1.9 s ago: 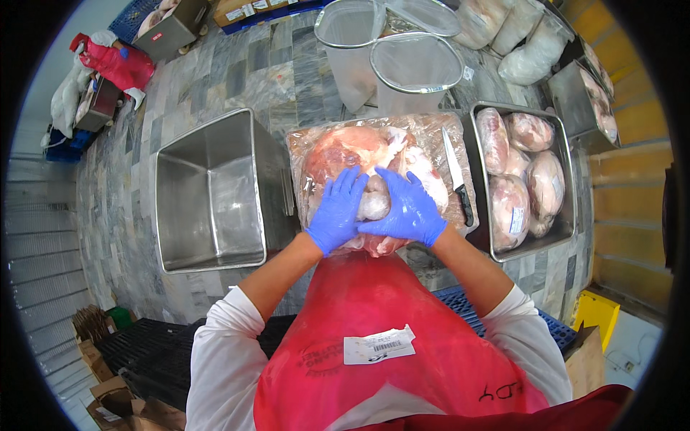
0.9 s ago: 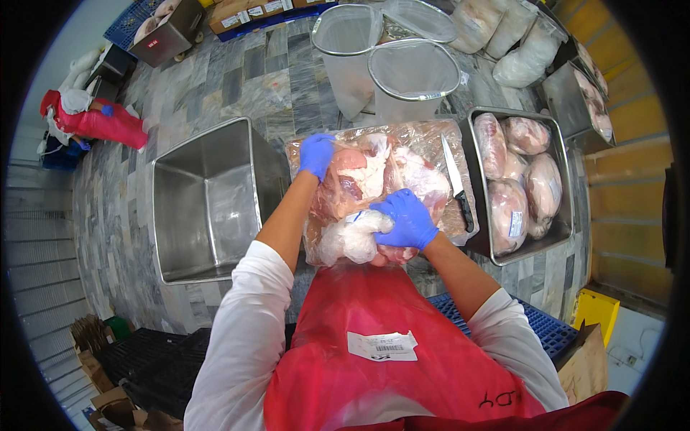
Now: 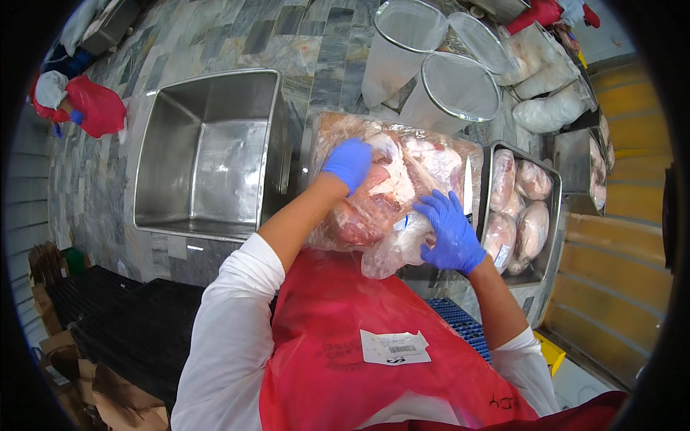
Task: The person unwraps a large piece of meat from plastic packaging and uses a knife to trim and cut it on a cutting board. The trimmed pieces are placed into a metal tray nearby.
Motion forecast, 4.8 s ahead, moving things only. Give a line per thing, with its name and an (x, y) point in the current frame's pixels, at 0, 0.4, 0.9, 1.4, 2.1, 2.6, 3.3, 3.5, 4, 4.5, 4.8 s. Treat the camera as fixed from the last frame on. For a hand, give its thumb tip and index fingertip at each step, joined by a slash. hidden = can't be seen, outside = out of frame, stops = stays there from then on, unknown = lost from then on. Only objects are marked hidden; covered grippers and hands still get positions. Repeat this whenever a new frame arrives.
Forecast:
large raw pork cut: (390, 183) (397, 189) (398, 193) (395, 184) (408, 164) (420, 169) (420, 169) (420, 169) (421, 177) (437, 195) (440, 210)
clear plastic meat wrapper: (395, 244) (399, 247) (410, 252) (391, 245) (374, 216) (399, 204) (402, 201) (403, 201) (414, 197) (430, 198) (438, 172)
left hand: (369, 159)/(365, 152) (364, 160)/(360, 169) (320, 180)/(318, 190) (326, 204)/(310, 180) (360, 239)/(353, 237) (373, 244)/(375, 244) (408, 186)/(414, 176) (412, 197)/(417, 181) (377, 228)/(390, 179) (413, 243)/(417, 180) (441, 227)/(442, 197)
right hand: (420, 245)/(415, 211) (400, 221)/(410, 184) (412, 219)/(422, 180) (404, 233)/(409, 185) (394, 203)/(409, 189) (426, 162)/(428, 160) (407, 219)/(419, 210) (392, 217)/(398, 211) (420, 210)/(415, 215) (446, 209)/(439, 214) (450, 197)/(441, 198)

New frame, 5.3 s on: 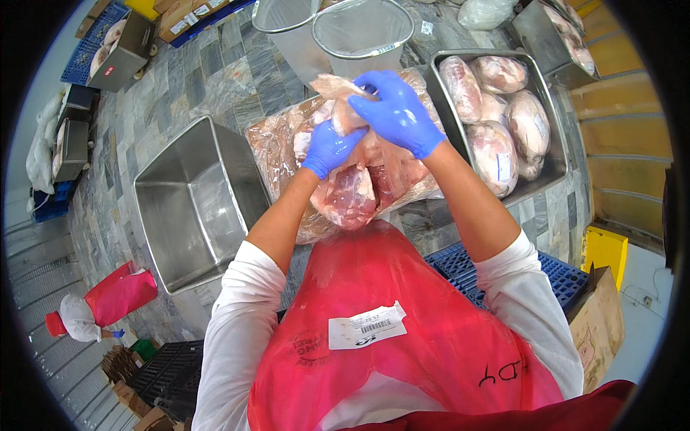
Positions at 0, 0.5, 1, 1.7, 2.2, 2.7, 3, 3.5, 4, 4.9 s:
large raw pork cut: (364, 170) (364, 170) (364, 170) (364, 170) (364, 170) (372, 147) (369, 147) (366, 144) (370, 139) (388, 130)
clear plastic meat wrapper: (345, 108) (368, 120) (361, 117) (360, 153) (369, 195) (373, 207) (361, 215) (351, 209) (374, 198) (406, 186)
left hand: (362, 132)/(356, 120) (355, 126)/(353, 116) (338, 129)/(339, 116) (335, 186)/(334, 167) (342, 216)/(348, 191) (352, 211)/(361, 181) (339, 207)/(345, 179) (325, 196)/(334, 167) (352, 188)/(355, 160) (384, 178)/(373, 145)
right hand: (351, 107)/(359, 88) (436, 134)/(435, 131) (424, 92)/(415, 93) (444, 75)/(436, 81) (463, 127)/(453, 132) (425, 186)/(421, 190) (421, 201)/(418, 200) (400, 175)/(404, 161) (413, 158)/(408, 156) (431, 171)/(424, 171)

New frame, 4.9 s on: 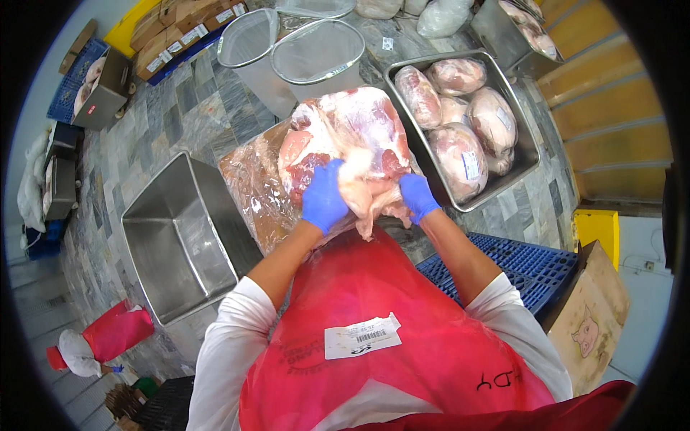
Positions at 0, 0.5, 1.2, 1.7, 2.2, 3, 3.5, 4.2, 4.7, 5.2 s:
large raw pork cut: (347, 145) (326, 158) (314, 161) stops
clear plastic meat wrapper: (372, 197) (314, 195) (308, 205) (325, 211) (355, 211) (360, 217) (361, 220) (350, 208) (318, 214) (319, 216)
left hand: (348, 192)/(334, 161) (289, 207)/(265, 169) (281, 159)/(275, 162) (319, 185)/(290, 162) (344, 210)/(328, 163) (368, 198)/(361, 153) (363, 186)/(361, 152) (335, 198)/(338, 172) (296, 178)/(275, 153) (298, 188)/(265, 181)
right hand: (396, 180)/(390, 181) (382, 181)/(375, 187) (372, 194)/(368, 198) (372, 183)/(378, 181) (375, 183)/(378, 188) (371, 199)/(371, 199) (365, 209)/(367, 210) (378, 204)/(381, 208) (357, 197)/(362, 200) (356, 195)/(358, 194)

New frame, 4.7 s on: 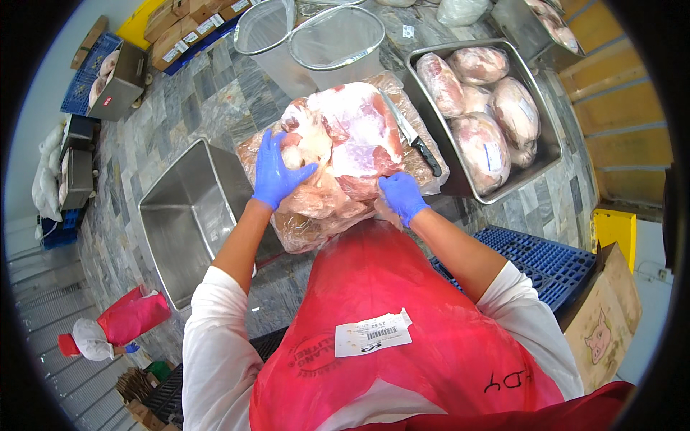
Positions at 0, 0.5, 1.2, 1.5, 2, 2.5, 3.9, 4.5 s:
clear plastic meat wrapper: (336, 203) (338, 204) (338, 203) (339, 203) (332, 205) (316, 204) (284, 167) (293, 167)
black-handled butcher knife: (412, 135) (412, 135) (412, 135) (412, 135) (412, 135) (412, 135) (414, 134) (393, 182)
left hand: (313, 166)/(292, 141) (316, 176)/(282, 169) (316, 178)/(282, 178) (329, 167)/(300, 156) (297, 159)/(290, 162) (324, 197)/(309, 195) (267, 145)/(255, 138) (291, 136)/(275, 108)
right hand: (376, 185)/(381, 188) (375, 183)/(377, 183) (375, 175)/(378, 168) (367, 191)/(370, 186) (364, 208)/(365, 205) (337, 230)/(334, 212) (428, 163)/(436, 156) (434, 205)/(423, 173)

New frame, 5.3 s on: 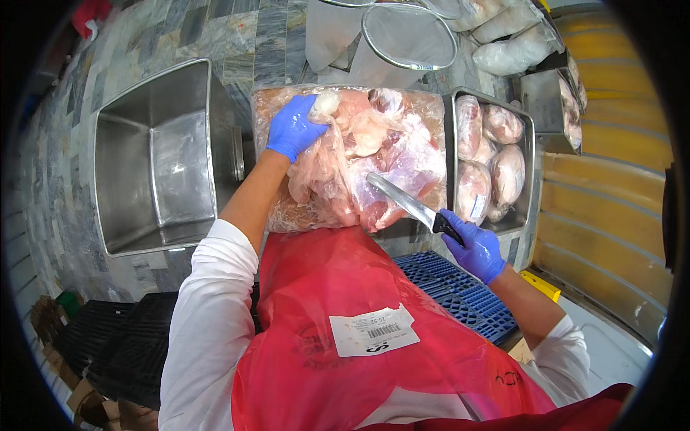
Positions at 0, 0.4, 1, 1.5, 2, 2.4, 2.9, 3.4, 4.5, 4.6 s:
large raw pork cut: (372, 158) (368, 156) (375, 151) (376, 155) (369, 151) (368, 147) (374, 148) (370, 147) (377, 144) (377, 143)
black-handled butcher knife: (417, 210) (407, 210) (440, 209) (433, 191) (418, 198) (437, 209) (423, 221) (405, 208) (432, 221) (429, 215)
left hand: (326, 122)/(316, 97) (318, 118)/(311, 94) (325, 113)/(315, 89) (325, 121)/(311, 98) (317, 110)/(310, 90) (308, 113)/(299, 92) (318, 115)/(309, 95) (313, 110)/(302, 90) (312, 115)/(303, 101) (310, 116)/(302, 101)
right hand: (446, 238)/(444, 209) (427, 237)/(430, 214) (470, 243)/(468, 217) (468, 219)/(458, 194) (430, 227)/(429, 207) (455, 245)/(454, 223) (456, 257)/(447, 229) (419, 237)/(418, 219) (466, 252)/(450, 223) (463, 249)/(445, 219)

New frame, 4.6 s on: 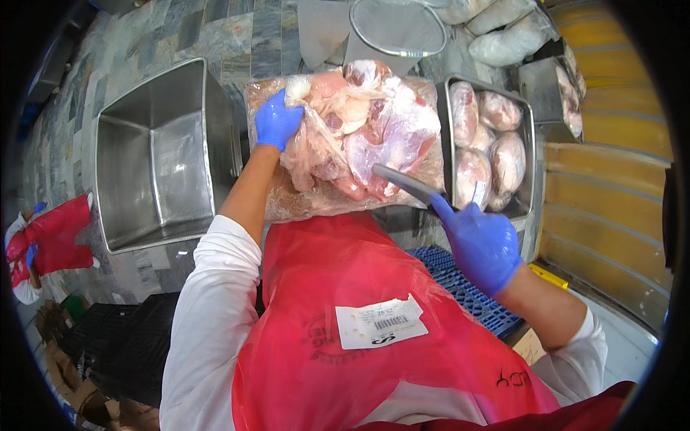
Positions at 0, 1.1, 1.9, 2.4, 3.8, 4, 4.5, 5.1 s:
large raw pork cut: (370, 131) (361, 120) (361, 121) (361, 125) (361, 133) stops
clear plastic meat wrapper: (310, 140) (302, 130) (291, 122) (293, 113) (316, 117) (313, 118) (311, 133) (331, 153)
black-handled butcher knife: (418, 190) (396, 188) (414, 198) (429, 215) (412, 198) (405, 200) (409, 204) (439, 219)
left hand: (302, 105)/(294, 92) (288, 98)/(279, 91) (339, 166)/(339, 155) (346, 155)/(346, 160) (313, 84)/(316, 74) (308, 82)/(309, 77) (297, 107)/(288, 93) (328, 154)/(311, 112)
right hand: (459, 228)/(437, 196) (400, 215)/(407, 196) (425, 230)/(430, 207) (448, 254)/(452, 230) (434, 225)/(430, 204) (421, 223)/(420, 204) (420, 236)/(427, 216) (452, 262)/(461, 238)

